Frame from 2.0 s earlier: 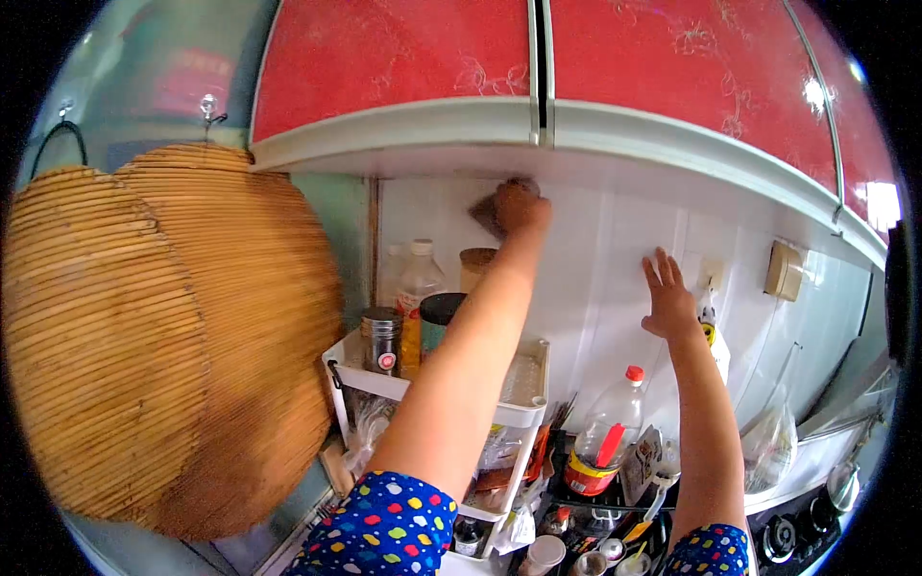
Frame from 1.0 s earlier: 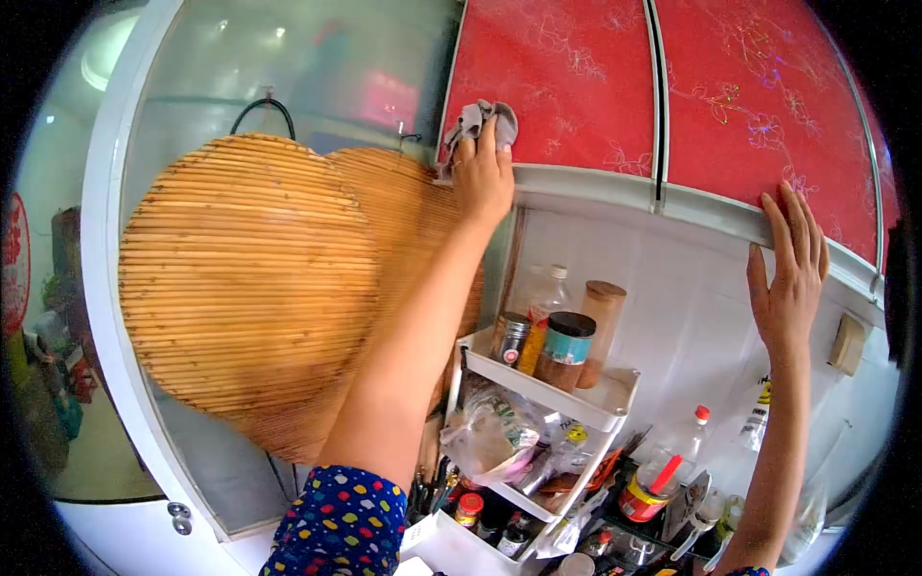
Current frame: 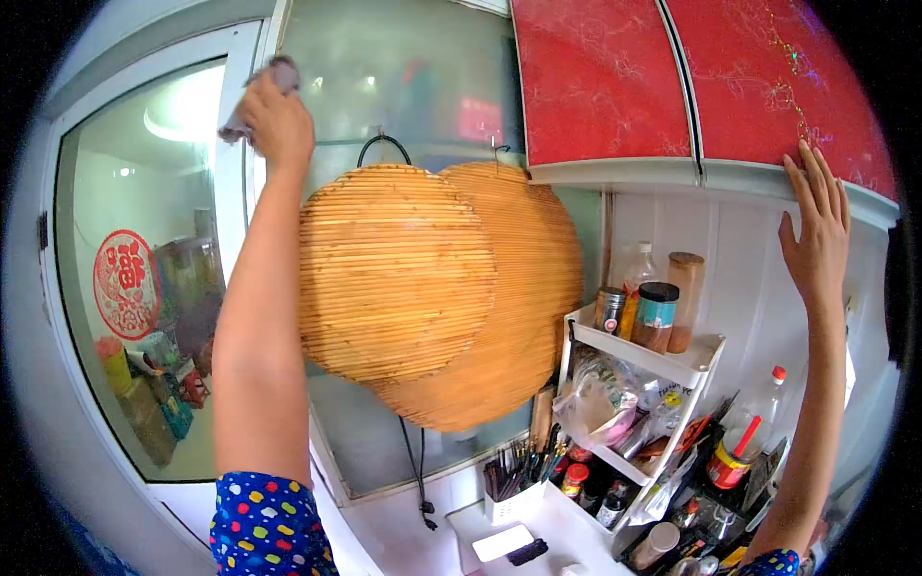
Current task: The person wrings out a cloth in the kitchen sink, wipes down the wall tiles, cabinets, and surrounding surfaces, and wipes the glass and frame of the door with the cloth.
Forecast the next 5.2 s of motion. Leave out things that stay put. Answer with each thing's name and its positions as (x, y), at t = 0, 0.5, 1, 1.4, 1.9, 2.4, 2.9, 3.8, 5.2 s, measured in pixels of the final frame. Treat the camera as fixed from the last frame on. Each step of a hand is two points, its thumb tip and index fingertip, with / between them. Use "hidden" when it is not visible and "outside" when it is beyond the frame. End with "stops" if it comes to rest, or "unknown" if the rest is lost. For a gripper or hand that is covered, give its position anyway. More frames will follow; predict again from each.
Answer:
gray cleaning cloth: (259, 98) (324, 110) (390, 89) (297, 44) (415, 54) (454, 48) (395, 60) (240, 358) (245, 489)
left hand: (290, 95)/(268, 74) (336, 140)/(351, 107) (407, 112)/(411, 82) (356, 47)/(344, 20) (433, 80)/(446, 56) (473, 72)/(481, 51) (394, 78)/(420, 73) (219, 350)/(219, 334) (216, 466)/(212, 455)
right hand: (806, 216)/(793, 156) (748, 182)/(734, 127) (655, 142)/(652, 98) (656, 143)/(661, 105) (654, 148)/(658, 107) (648, 147)/(658, 109) (656, 148)/(658, 107) (459, 347)/(436, 320) (267, 487)/(267, 495)

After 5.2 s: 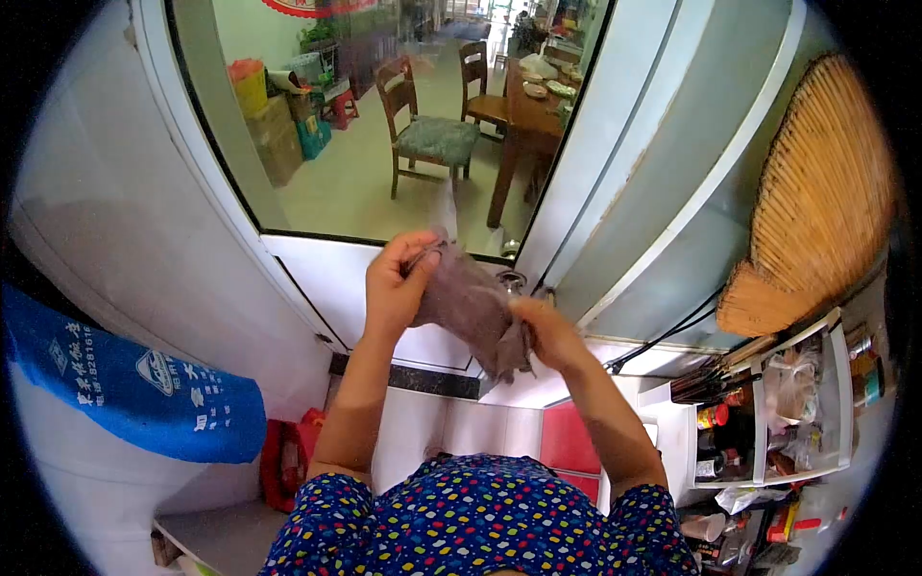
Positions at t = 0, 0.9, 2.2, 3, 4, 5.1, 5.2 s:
gray cleaning cloth: (471, 305) (449, 338) (538, 231) (528, 247) (495, 251) (505, 231) (519, 203)
left hand: (435, 257)/(433, 236) (434, 335)/(458, 327) (528, 255)/(554, 235) (511, 266)/(542, 254) (492, 259)/(512, 242) (496, 239)/(520, 225) (504, 217)/(529, 201)
right hand: (506, 308)/(494, 316) (451, 374)/(446, 350) (526, 389)/(520, 380) (538, 386)/(530, 381) (514, 324)/(508, 314) (499, 310)/(503, 284) (500, 310)/(504, 283)

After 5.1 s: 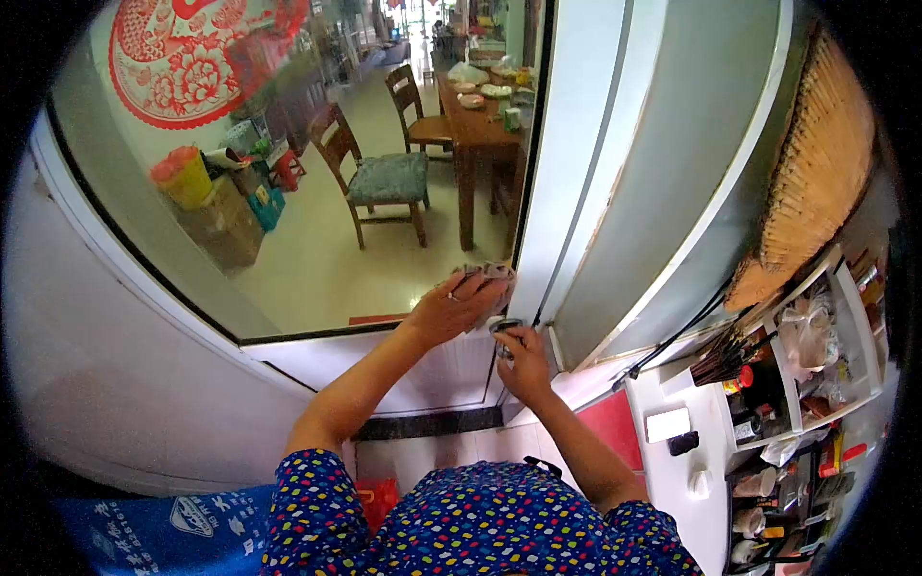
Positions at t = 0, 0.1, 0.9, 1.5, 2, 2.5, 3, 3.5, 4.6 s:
gray cleaning cloth: (487, 288) (493, 257) (602, 49) hidden hidden (482, 183) (142, 143) (230, 150) (242, 345)
left hand: (479, 298)/(500, 278) (481, 275)/(505, 253) (589, 85)/(651, 52) unknown

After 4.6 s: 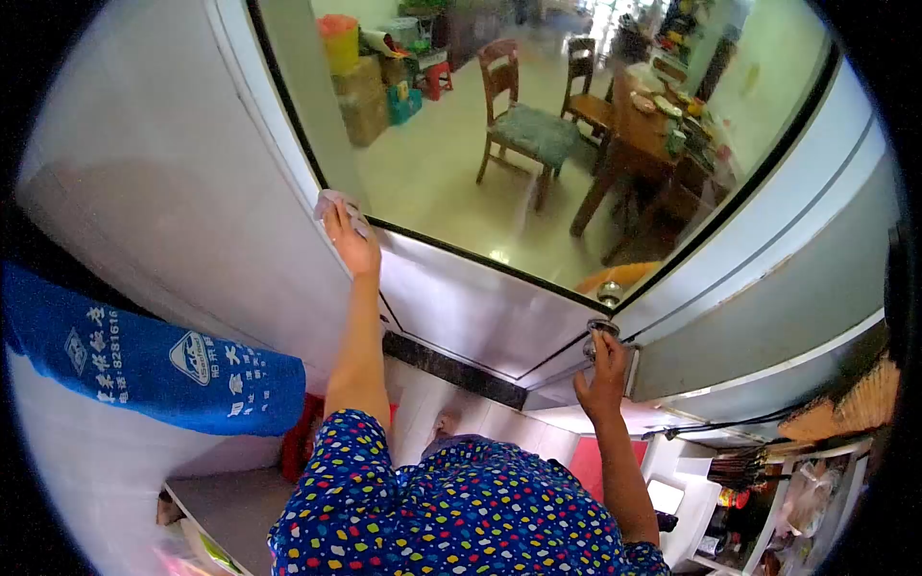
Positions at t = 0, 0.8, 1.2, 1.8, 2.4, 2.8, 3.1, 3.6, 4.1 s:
gray cleaning cloth: (340, 213) (594, 298) (711, 210) (652, 292) (674, 304) hidden hidden hidden hidden
left hand: (365, 219)/(342, 200) (579, 310)/(607, 307) (711, 253)/(735, 212) (630, 305)/(662, 304) (649, 315)/(679, 314) unknown
right hand: (581, 374)/(595, 332) (580, 410)/(598, 381) (561, 438)/(562, 416) (543, 428)/(538, 415) (556, 406)/(552, 392) (678, 320)/(681, 299) (745, 264)/(762, 239) (722, 244)/(754, 225) (718, 244)/(747, 221)

